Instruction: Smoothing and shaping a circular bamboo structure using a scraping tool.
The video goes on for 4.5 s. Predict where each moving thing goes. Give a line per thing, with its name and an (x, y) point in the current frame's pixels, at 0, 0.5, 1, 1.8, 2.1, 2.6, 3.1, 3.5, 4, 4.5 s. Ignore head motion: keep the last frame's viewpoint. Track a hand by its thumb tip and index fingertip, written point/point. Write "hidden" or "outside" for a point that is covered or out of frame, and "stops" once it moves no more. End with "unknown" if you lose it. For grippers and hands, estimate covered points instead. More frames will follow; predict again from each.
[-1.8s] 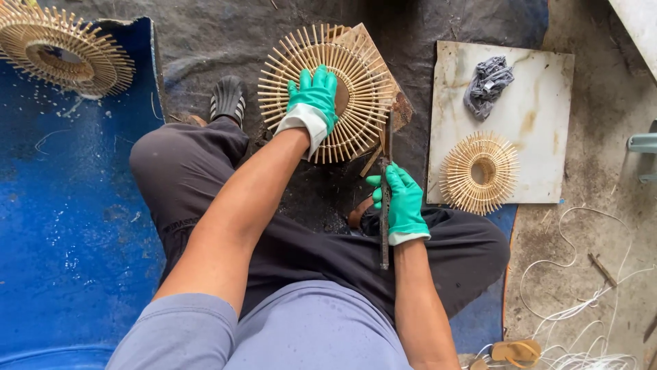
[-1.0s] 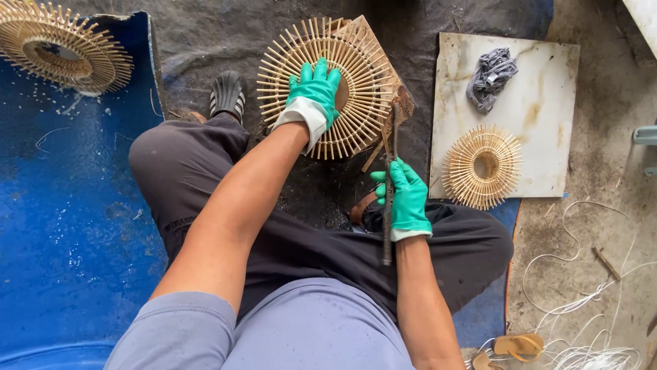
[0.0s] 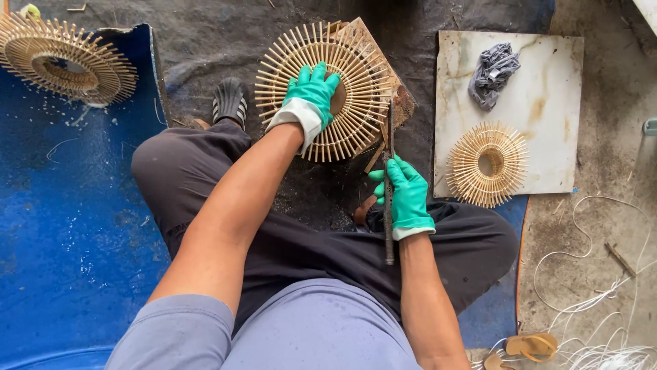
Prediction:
spoked circular bamboo frame: (323, 91) (325, 93) (324, 93) (325, 91) (325, 91) (322, 89) (324, 90) (323, 91) (320, 86) (338, 91)
left hand: (325, 119)/(336, 77) (326, 114)/(341, 84) (327, 114)/(334, 70) (332, 117)/(341, 83) (330, 119)/(342, 84) (334, 114)/(342, 91) (324, 116)/(331, 74) (314, 112)/(338, 76) (318, 104)/(340, 79) (292, 103)/(276, 90)

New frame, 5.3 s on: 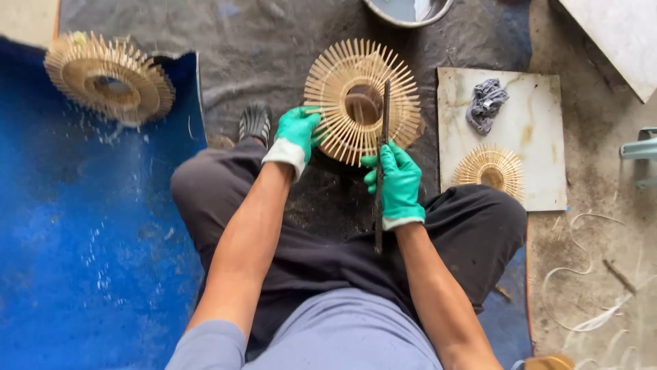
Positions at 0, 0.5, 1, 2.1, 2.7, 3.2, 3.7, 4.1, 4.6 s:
long dark metal scraping tool: (382, 168) (485, 91) (516, 104) hidden hidden (479, 125) (513, 152) (512, 180) (510, 219)
spoked circular bamboo frame: (362, 103) (444, 129) (519, 185) stops
spoked circular bamboo frame: (110, 82) (110, 82) (113, 84) (119, 89) (125, 124) (167, 276) (184, 248) stops
spoked circular bamboo frame: hidden hidden hidden hidden hidden hidden (98, 271) (179, 204) (477, 149)
left hand: (319, 118)/(322, 110) (393, 130)/(398, 126) (466, 190)/(457, 183) (168, 93)/(121, 115) (115, 137)/(82, 149) (180, 280)/(177, 274) (78, 292)/(70, 290) (111, 278)/(111, 263) (403, 165)/(408, 149)
right hand: (386, 148)/(379, 143) (462, 108)/(479, 86) (508, 121)/(512, 110) unknown

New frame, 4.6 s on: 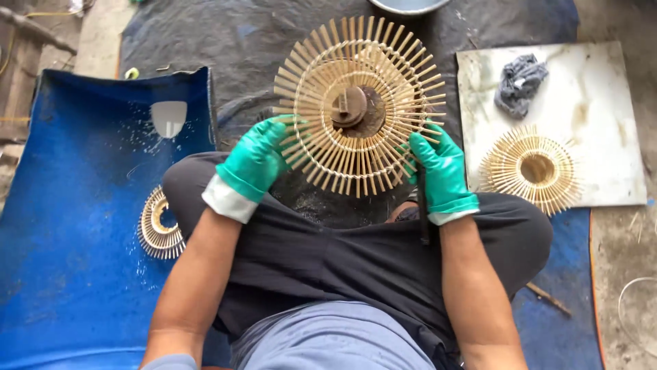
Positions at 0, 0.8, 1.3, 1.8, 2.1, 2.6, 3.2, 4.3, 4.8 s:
long dark metal scraping tool: (422, 180) (391, 213) (385, 204) (384, 206) (379, 218) (372, 220) (383, 222) (375, 222) (374, 207)
spoked circular bamboo frame: (359, 108) (343, 100) (339, 101) (341, 100) (354, 108) (337, 100) (336, 103) (340, 106) (320, 95)
left hand: (280, 124)/(290, 113) (303, 133)/(300, 117) (298, 133)/(296, 116) (296, 133)/(295, 117) (300, 143)/(298, 118) (291, 135)/(286, 118) (291, 135)/(287, 117) (289, 138)/(284, 119) (283, 134)/(277, 117)
right hand: (413, 136)/(412, 124) (390, 183)/(384, 166) (382, 186)/(373, 169) (377, 189)/(368, 173) (370, 196)/(360, 181) (366, 196)/(356, 177) (369, 196)/(359, 180) (367, 198)/(356, 179) (372, 187)/(365, 168)

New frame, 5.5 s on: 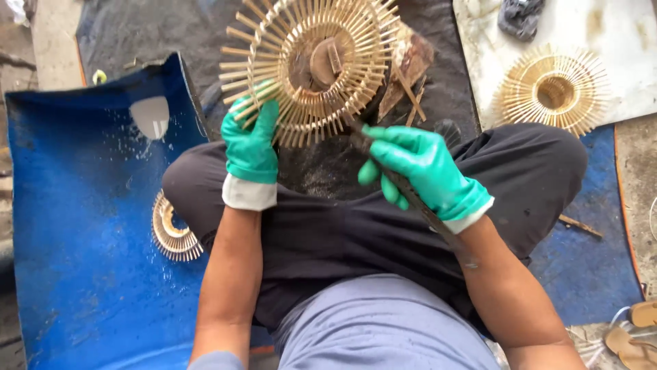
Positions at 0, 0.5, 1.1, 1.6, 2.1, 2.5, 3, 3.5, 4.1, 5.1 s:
spoked circular bamboo frame: (316, 60) (332, 53) (320, 58) (324, 56) (315, 55) stops
left hand: (273, 103)/(265, 88) (287, 107)/(274, 86) (274, 102)/(267, 88) (277, 103)/(270, 86) (277, 104)/(267, 87) (277, 105)/(265, 88) (278, 105)/(264, 87) (275, 104)/(268, 88) (280, 106)/(267, 88) (281, 105)/(270, 89)
right hand: (372, 149)/(358, 136) (375, 143)/(359, 134) (378, 147)/(363, 132) (372, 147)/(359, 133) (374, 147)/(359, 128) (376, 146)/(361, 132) (375, 144)/(358, 133) (375, 147)/(359, 134) (376, 150)/(361, 135) (384, 137)/(372, 124)

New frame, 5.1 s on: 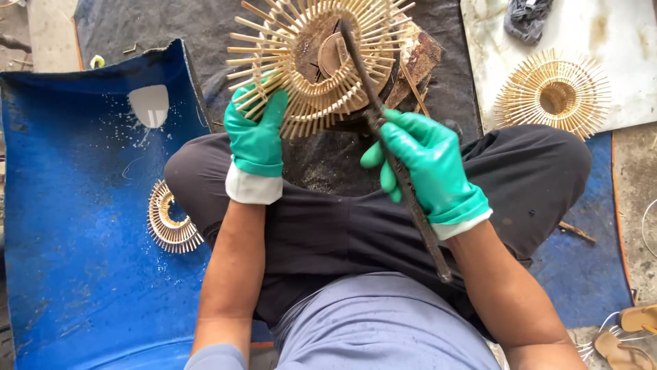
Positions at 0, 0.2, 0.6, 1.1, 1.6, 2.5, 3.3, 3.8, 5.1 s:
long dark metal scraping tool: (392, 154) (401, 167) (393, 170) (394, 161) (394, 152) (396, 155) (404, 160) (394, 163) (398, 155)
spoked circular bamboo frame: (322, 47) (322, 48) (335, 50) (308, 49) (323, 43) (321, 42) (321, 46) (325, 48) (327, 52)
right hand: (389, 131)/(376, 118) (384, 139)/(369, 128) (383, 142)/(367, 130) (392, 133)/(371, 126) (390, 135)/(375, 121) (389, 137)/(373, 125) (390, 137)/(374, 125) (384, 145)/(368, 131) (389, 138)/(375, 127)

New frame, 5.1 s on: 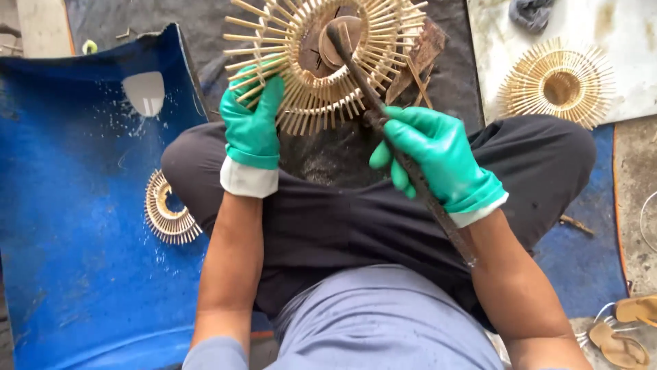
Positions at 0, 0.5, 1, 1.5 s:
long dark metal scraping tool: (399, 149) (401, 157) (408, 169) (424, 157)
right hand: (391, 131)/(376, 120) (393, 132)/(376, 120) (393, 144)/(376, 128) (404, 137)/(388, 120)

